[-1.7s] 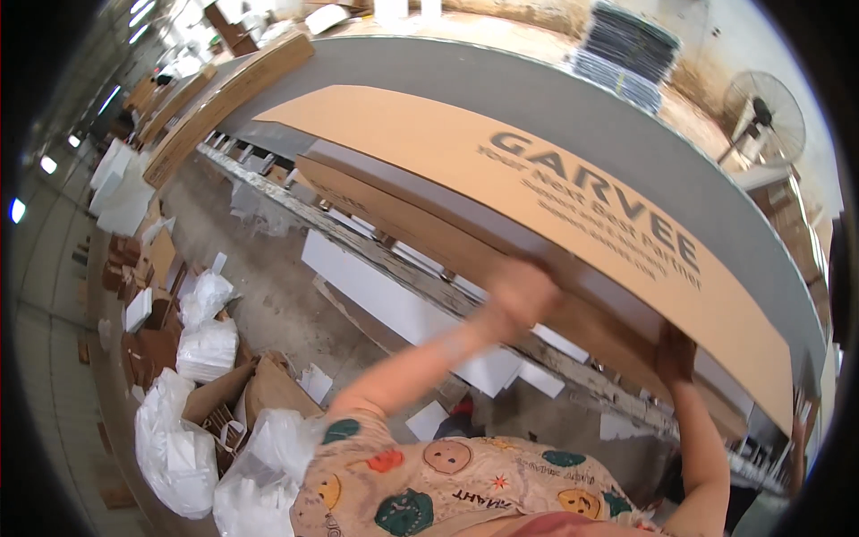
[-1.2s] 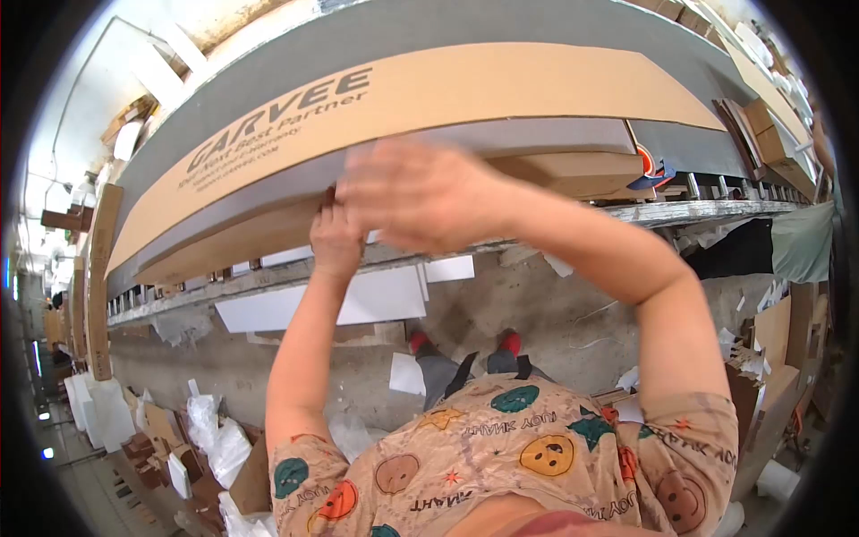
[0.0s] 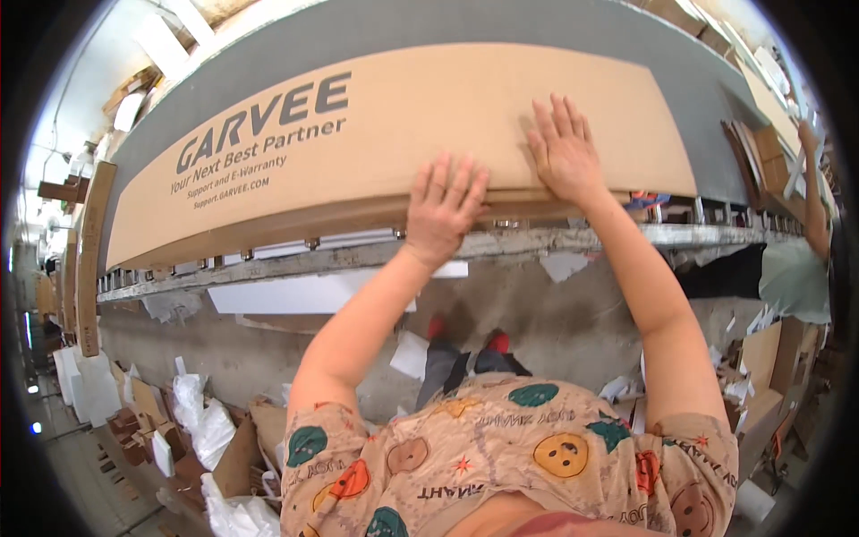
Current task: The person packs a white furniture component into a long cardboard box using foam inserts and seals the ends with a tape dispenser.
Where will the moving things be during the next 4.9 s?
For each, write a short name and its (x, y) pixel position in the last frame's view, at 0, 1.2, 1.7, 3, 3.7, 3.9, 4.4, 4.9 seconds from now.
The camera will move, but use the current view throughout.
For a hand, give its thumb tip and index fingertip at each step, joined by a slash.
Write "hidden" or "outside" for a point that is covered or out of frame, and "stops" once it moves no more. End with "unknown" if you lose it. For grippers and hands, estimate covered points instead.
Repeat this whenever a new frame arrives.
long GARVEE cardboard box: (376, 141) (399, 129) (372, 144) (335, 145) (279, 176) (259, 174) (256, 172) (199, 197)
blue and orange tape dispenser: (644, 201) (644, 201) (600, 193) (494, 248) (366, 314) (234, 230) (313, 265) (229, 254)
left hand: (481, 210)/(482, 174) (479, 210)/(491, 168) (476, 204)/(486, 165) (477, 202)/(491, 177) (303, 214)/(283, 185) (301, 219)/(284, 194) (295, 221)/(296, 198) (221, 253)/(205, 236)
right hand: (531, 140)/(541, 106) (506, 150)/(501, 141) (590, 188)/(581, 198) (492, 242)/(516, 228) (380, 293)/(404, 266) (246, 210)/(278, 180) (326, 261)/(356, 239) (249, 227)/(260, 208)

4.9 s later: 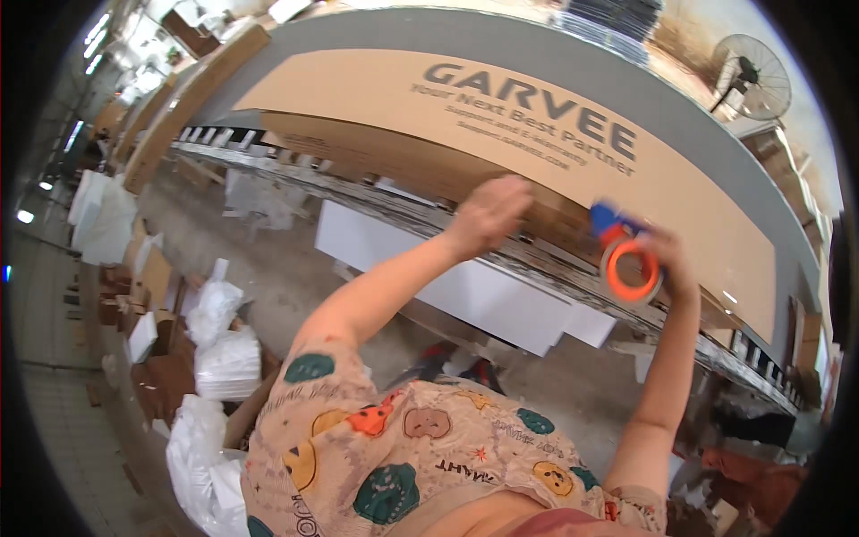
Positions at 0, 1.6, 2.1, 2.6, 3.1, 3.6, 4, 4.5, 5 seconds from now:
long GARVEE cardboard box: (550, 154) (486, 140) (467, 136) (455, 124) (454, 134) (457, 134) (464, 131) (399, 110) (376, 111)
blue and orange tape dispenser: (624, 252) (485, 94) (485, 94) (514, 117) (423, 134) (335, 156) (362, 188) (261, 193) (213, 117)
left hand: (521, 222)/(530, 195) (405, 170)/(408, 137) (392, 165)/(397, 129) (387, 160)/(395, 126) (390, 156)/(392, 126) (373, 151)/(383, 132) (393, 154)/(415, 125) (278, 132)/(275, 110) (264, 132)/(265, 121)
right hand: (642, 243)/(630, 227) (449, 92)/(467, 77) (441, 62)/(458, 63) (564, 135)/(587, 140) (492, 137)/(503, 146) (363, 182)/(392, 158) (378, 184)/(402, 180) (278, 201)/(301, 191) (253, 103)/(272, 95)

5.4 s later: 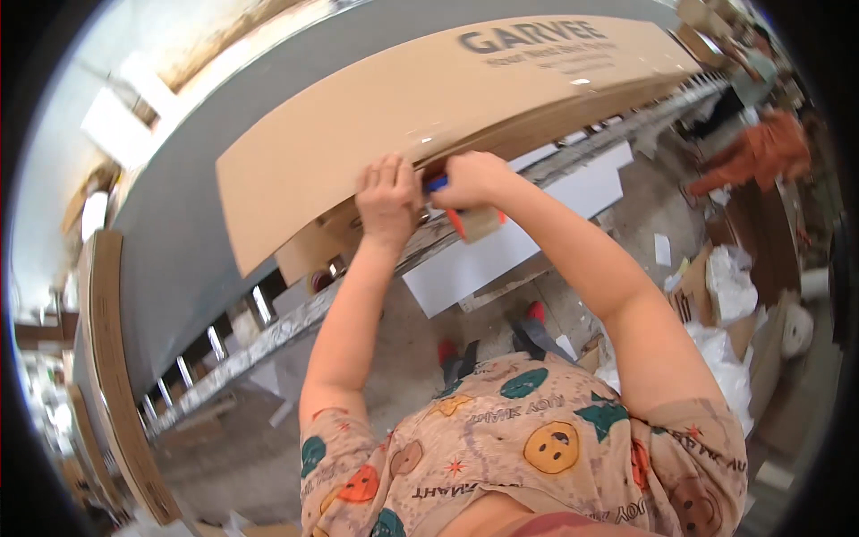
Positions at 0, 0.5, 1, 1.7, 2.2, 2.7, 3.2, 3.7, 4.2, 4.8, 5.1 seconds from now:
long GARVEE cardboard box: (510, 81) (490, 76) (490, 76) (490, 76) (474, 78) (471, 96) (443, 102) (448, 111) (417, 129) (459, 103) (424, 115)
blue and orange tape dispenser: (463, 208) (572, 147) (568, 162) (473, 202) (395, 210) (334, 224) (608, 89) (694, 78) (699, 62) (583, 35) (587, 47)
left hand: (418, 176)/(411, 156) (458, 181)/(428, 161) (464, 172)/(503, 159) (382, 211)/(418, 190) (264, 254)/(265, 258) (285, 239)/(242, 250) (357, 181)/(331, 186) (655, 86)/(648, 66) (659, 80)/(655, 68) (418, 178)/(354, 160) (421, 195)/(360, 169)
right hand: (443, 200)/(456, 184) (568, 156)/(525, 134) (569, 183)/(545, 148) (508, 190)/(463, 178) (436, 190)/(380, 187) (336, 261)/(284, 266) (623, 115)/(606, 99) (696, 99)/(684, 79) (692, 59)/(681, 49) (567, 14)/(548, 22) (588, 35)/(581, 26)

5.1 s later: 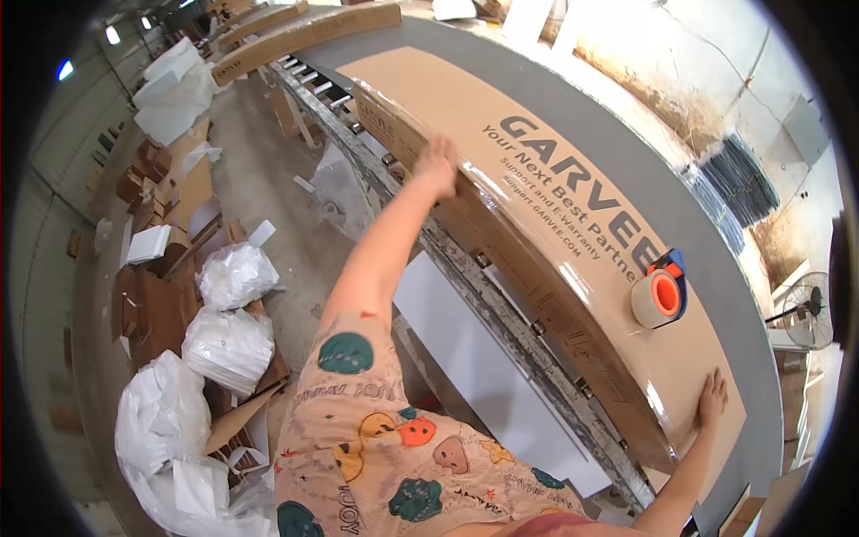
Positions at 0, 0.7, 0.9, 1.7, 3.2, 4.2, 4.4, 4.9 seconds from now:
long GARVEE cardboard box: (570, 242) (612, 305) (620, 354) (621, 483) (578, 370) (594, 380) (566, 392) (601, 356)
blue and orange tape dispenser: (659, 291) (659, 291) (659, 291) hidden (557, 221) (638, 382) (602, 480) (584, 459)
left hand: (452, 197)/(455, 142) (645, 448)/(661, 391) (636, 479)/(640, 414) (571, 475)/(603, 465) (591, 466)/(596, 430) (589, 450)/(591, 422) (577, 449)/(580, 422) (572, 430)/(607, 366)
right hand: (708, 375)/(718, 366) (721, 354)/(722, 345) (710, 395)/(712, 384) (636, 452)/(649, 446) (566, 217)/(568, 237) (627, 402)/(639, 372) (593, 491)/(613, 464) (572, 461)/(579, 436)

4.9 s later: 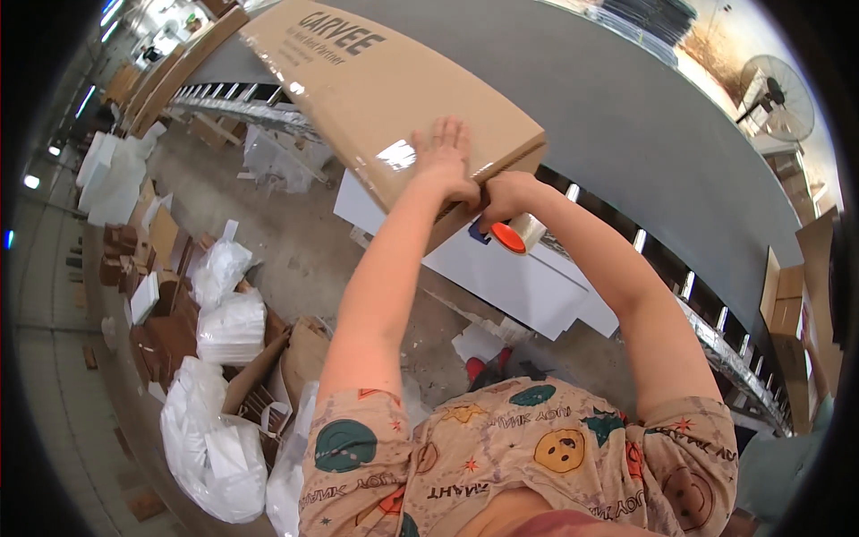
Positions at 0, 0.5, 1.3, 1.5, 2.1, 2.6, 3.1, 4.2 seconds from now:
long GARVEE cardboard box: (376, 87) (389, 74) (348, 86) (336, 84) (347, 72) (402, 47) (347, 72) (315, 72)
blue and orange tape dispenser: (507, 231) (590, 118) (434, 217) (309, 252) (468, 252) (489, 94) (489, 158) (297, 212)
left hand: (464, 197)/(459, 125) (492, 172)/(464, 119) (483, 113)/(480, 99) (483, 126)/(489, 113) (482, 133)/(495, 112) (437, 101)/(448, 96) (444, 95)/(450, 89) (261, 206)/(261, 202)
right hand: (488, 233)/(490, 211) (599, 97)/(582, 105) (442, 214)/(451, 204) (319, 253)/(349, 239) (469, 233)/(472, 232) (485, 82)/(478, 89) (503, 150)/(495, 159) (292, 216)/(311, 203)

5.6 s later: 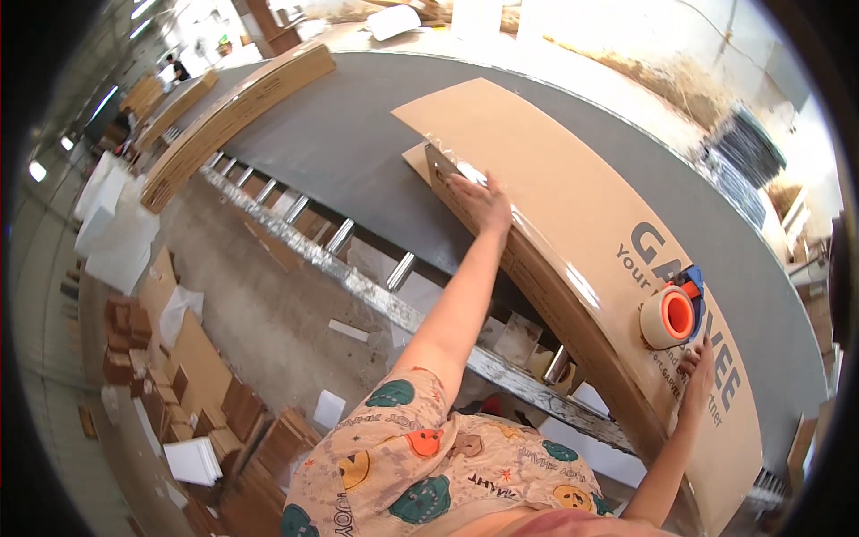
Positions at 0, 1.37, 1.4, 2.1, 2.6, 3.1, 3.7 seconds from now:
long GARVEE cardboard box: (638, 309) (642, 279) (650, 285) (656, 299) (584, 397) (555, 404) (562, 396)
left hand: (489, 170)/(450, 175) (444, 338)/(446, 340) (442, 322)/(442, 324) (513, 188)/(510, 196) (477, 441)/(511, 409) (467, 437)/(497, 433) (461, 434)/(493, 434)
right hand: (706, 350)/(701, 340) (749, 331)/(753, 351) (747, 334)/(751, 354) (620, 346)/(642, 370) (528, 494)/(584, 482) (500, 508)/(521, 493) (463, 508)/(458, 483)

